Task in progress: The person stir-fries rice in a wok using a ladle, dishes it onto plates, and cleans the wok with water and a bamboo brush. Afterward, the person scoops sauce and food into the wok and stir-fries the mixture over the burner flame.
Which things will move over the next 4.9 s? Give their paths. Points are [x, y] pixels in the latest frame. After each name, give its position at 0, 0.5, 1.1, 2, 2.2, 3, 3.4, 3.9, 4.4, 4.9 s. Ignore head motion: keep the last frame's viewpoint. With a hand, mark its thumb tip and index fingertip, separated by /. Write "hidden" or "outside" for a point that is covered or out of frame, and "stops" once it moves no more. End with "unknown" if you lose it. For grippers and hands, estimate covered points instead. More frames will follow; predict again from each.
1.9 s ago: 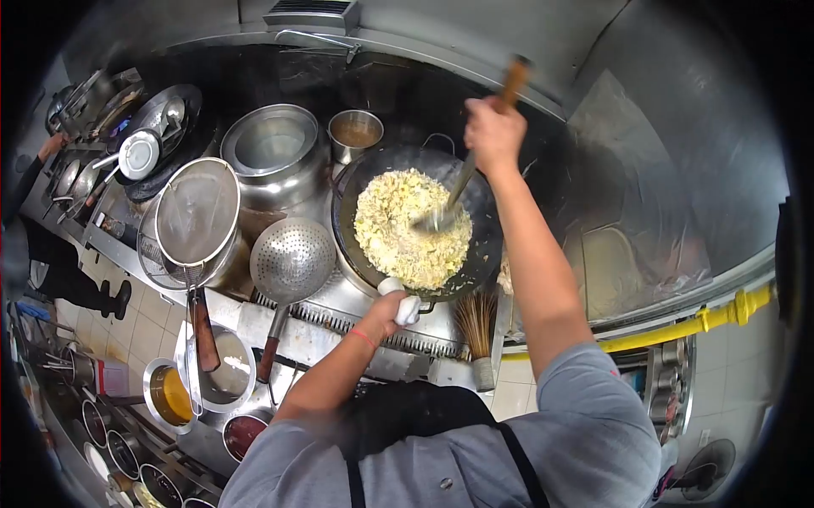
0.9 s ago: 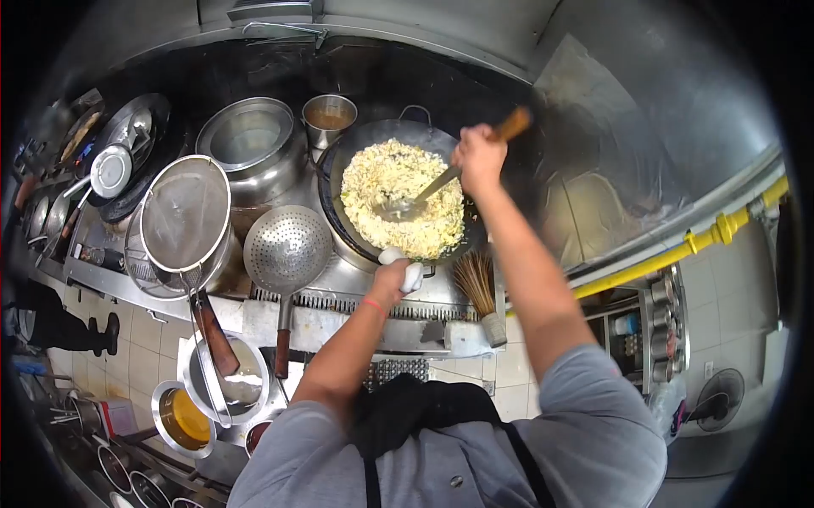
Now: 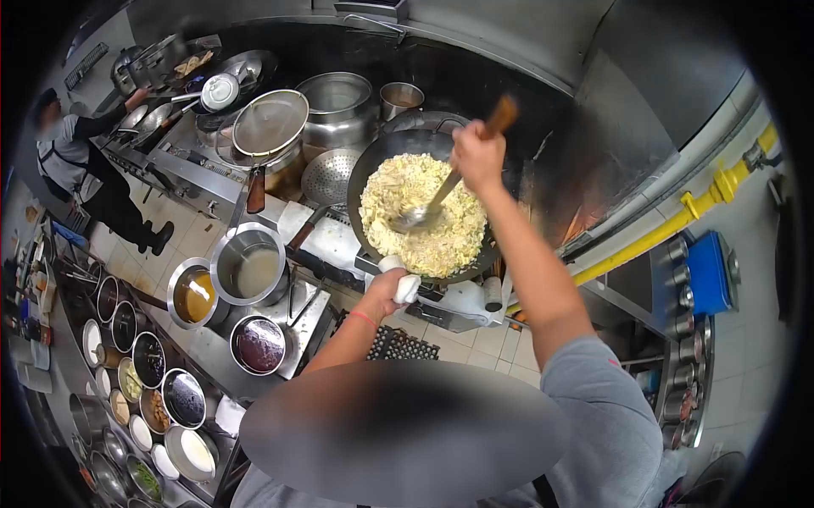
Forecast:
black two-handled wok: [425, 204] [423, 204] [427, 205] [416, 206] [416, 206] [416, 206] [416, 206] [441, 202] [447, 151] [451, 150]
steel ladle with wooden handle: [449, 182] [452, 168] [465, 233] [141, 326] [141, 336] [125, 315] [416, 229] [536, 246] [507, 173] [478, 192]
white folded cloth: [403, 283] [404, 281] [398, 283] [200, 428] [191, 440] [217, 416] [337, 351] [408, 279] [436, 205] [429, 206]
left hand: [406, 270]/[409, 271] [407, 269]/[411, 269] [406, 271]/[409, 277] [194, 430]/[207, 411] [186, 439]/[195, 422] [210, 413]/[228, 402] [340, 337]/[348, 340] [409, 261]/[421, 269] [441, 195]/[447, 197] [433, 198]/[439, 201]
right hand: [458, 131]/[462, 144] [468, 125]/[472, 139] [476, 274]/[476, 247] [170, 353]/[159, 324] [163, 351]/[153, 332] [145, 326]/[146, 321] [452, 286]/[443, 250] [549, 292]/[547, 269] [502, 195]/[511, 181] [497, 237]/[500, 214]

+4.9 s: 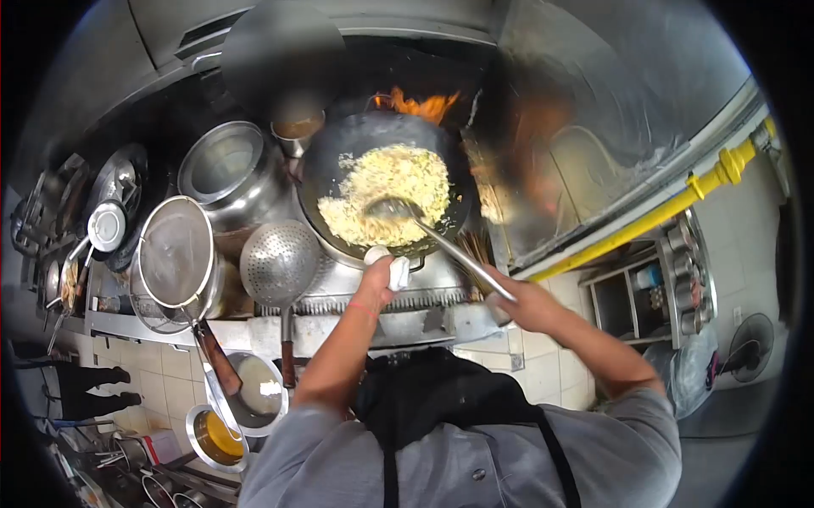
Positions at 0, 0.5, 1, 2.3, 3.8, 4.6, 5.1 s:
black two-handled wok: [387, 185] [393, 216] [394, 213] [390, 229] [393, 219] [391, 195] [387, 184]
steel ladle with wooden handle: [455, 251] [493, 215] [472, 118] [467, 147] [485, 164] [494, 88] [411, 152]
white folded cloth: [393, 268] [413, 324] [409, 324] [392, 347] [396, 326] [388, 277] [392, 264]
left hand: [393, 255]/[401, 256] [406, 303]/[412, 296] [399, 299]/[403, 293] [391, 318]/[399, 313] [395, 310]/[401, 306] [387, 262]/[395, 264] [386, 244]/[396, 245]
right hand: [501, 303]/[491, 269] [533, 225]/[507, 209] [487, 45]/[495, 58] [501, 84]/[515, 102] [498, 101]/[516, 118] [548, 12]/[559, 35] [409, 86]/[421, 97]

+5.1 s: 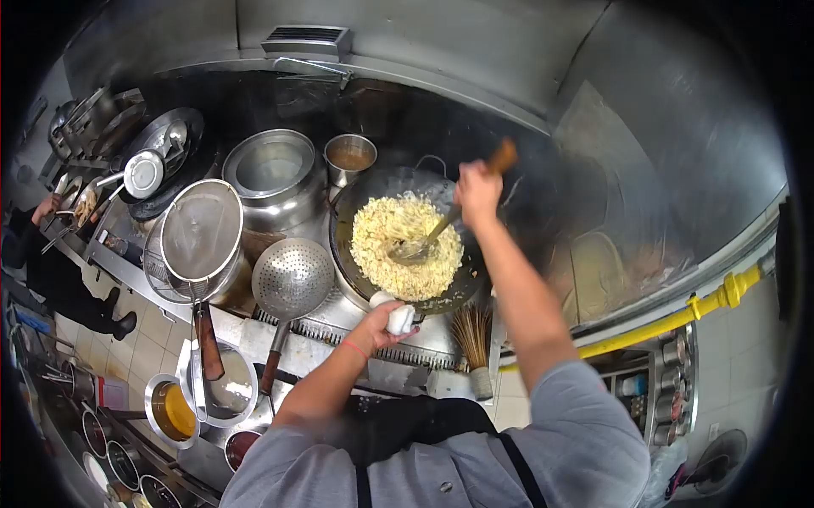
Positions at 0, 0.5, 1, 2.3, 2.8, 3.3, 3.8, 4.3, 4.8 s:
steel ladle with wooden handle: [446, 221] [445, 203] [447, 218] [481, 202] [469, 206] [453, 230] [440, 208] [443, 182] [456, 197]
right hand: [463, 160]/[469, 173] [454, 145]/[456, 156] [463, 173]/[468, 184] [491, 152]/[496, 165] [475, 139]/[482, 149] [477, 194]/[484, 207] [456, 162]/[465, 176] [439, 130]/[447, 142] [470, 158]/[474, 168]

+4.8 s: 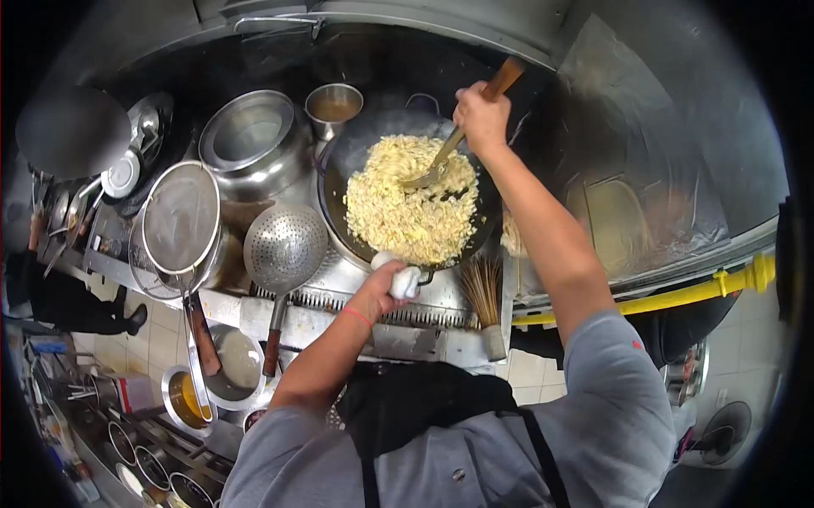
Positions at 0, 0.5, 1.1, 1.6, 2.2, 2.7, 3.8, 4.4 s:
black two-handled wok: [411, 189] [410, 228] [403, 242] [405, 225] [396, 244] [407, 210] [409, 212] [403, 234]
steel ladle with wooden handle: [452, 142] [497, 217] [509, 175] [486, 217] [506, 193] [481, 232] [463, 222] [489, 215]
white folded cloth: [401, 278] [409, 316] [380, 368] [404, 312] [376, 367] [397, 309] [396, 304] [380, 339]
left hand: [405, 262]/[414, 267] [409, 294]/[417, 295] [389, 337]/[394, 330] [403, 307]/[410, 305] [383, 342]/[387, 334] [394, 304]/[400, 305] [396, 298]/[403, 303] [381, 319]/[389, 318]
right hand: [465, 96]/[471, 107] [524, 136]/[528, 148] [546, 124]/[556, 145] [516, 146]/[527, 164] [541, 134]/[555, 160] [523, 161]/[529, 180] [493, 164]/[500, 182] [523, 154]/[531, 167]

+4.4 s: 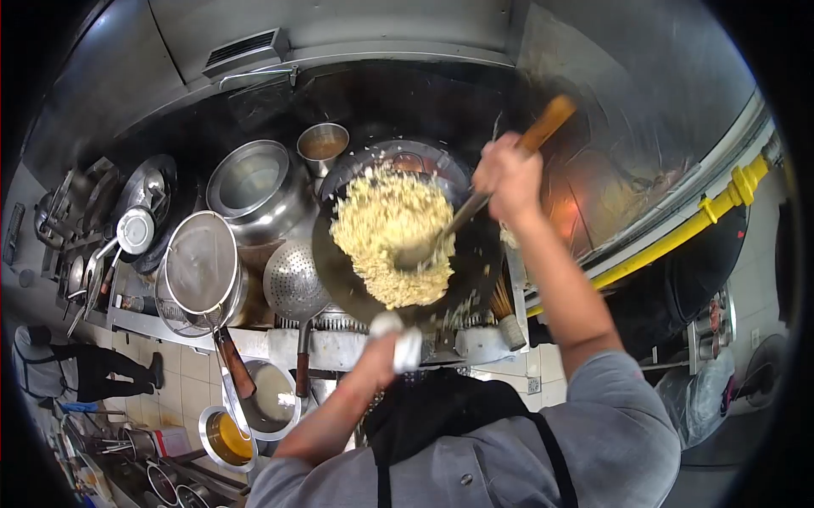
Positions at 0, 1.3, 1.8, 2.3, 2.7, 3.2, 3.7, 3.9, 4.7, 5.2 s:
black two-handled wok: [406, 245] [401, 206] [403, 207] [402, 206] [411, 241] [403, 221] [401, 258] [403, 223] [404, 209] [414, 210]
steel ladle with wooden handle: [471, 207] [429, 157] [436, 156] [440, 154] [479, 208] [450, 207] [477, 177] [457, 204] [462, 185] [434, 268]
white folded cloth: [402, 344] [407, 288] [408, 289] [406, 288] [417, 328] [413, 310] [399, 370] [407, 311] [403, 288] [395, 292]
left hand: [400, 325]/[408, 323] [408, 277]/[415, 278] [408, 279]/[415, 280] [410, 276]/[417, 276] [417, 306]/[423, 301] [410, 308]/[417, 308] [400, 341]/[406, 337] [407, 306]/[413, 308] [403, 276]/[409, 275] [395, 277]/[403, 279]
right hand: [487, 148]/[496, 157] [412, 98]/[422, 109] [424, 115]/[428, 120] [441, 112]/[444, 119] [477, 124]/[491, 134] [483, 159]/[492, 175] [496, 130]/[510, 145] [479, 157]/[486, 171] [510, 144]/[506, 167] [462, 380]/[460, 374]

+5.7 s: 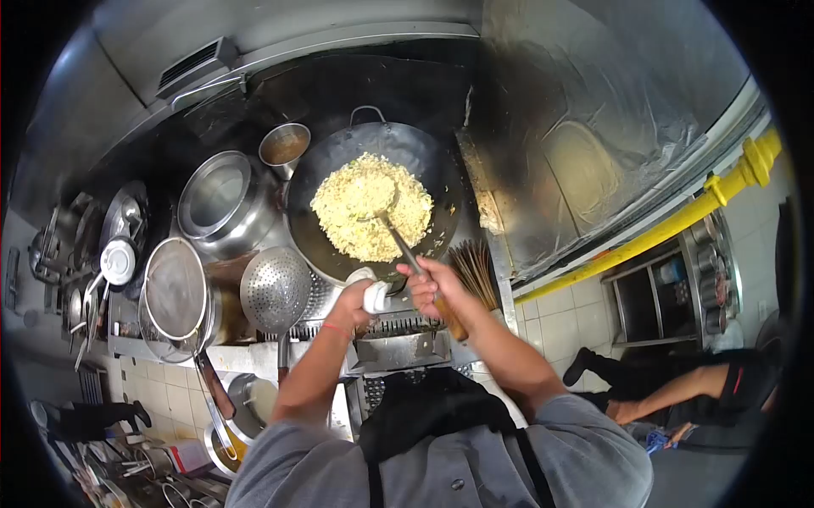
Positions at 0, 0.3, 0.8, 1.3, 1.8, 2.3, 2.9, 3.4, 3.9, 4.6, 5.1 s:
black two-handled wok: [374, 206] [382, 238] [369, 227] [363, 244] [391, 280] [561, 462] outside outside outside [628, 493] [596, 498]
steel ladle with wooden handle: [406, 250] [447, 282] [464, 297] [460, 262] [452, 342] [567, 502] outside outside outside outside outside
white folded cloth: [373, 292] [386, 315] [377, 316] [355, 338] [357, 370] outside outside outside outside [596, 496] [567, 499]
left hand: [376, 279]/[383, 281] [387, 296]/[395, 297] [381, 293]/[387, 294] [354, 328]/[363, 330] [359, 354]/[367, 357] outside outside outside outside [601, 494]/[599, 497] [576, 496]/[573, 502]
right hand: [428, 263]/[412, 275] [491, 314]/[485, 295] [508, 342]/[501, 306] [482, 307]/[482, 279] [463, 360]/[469, 371] outside outside unknown

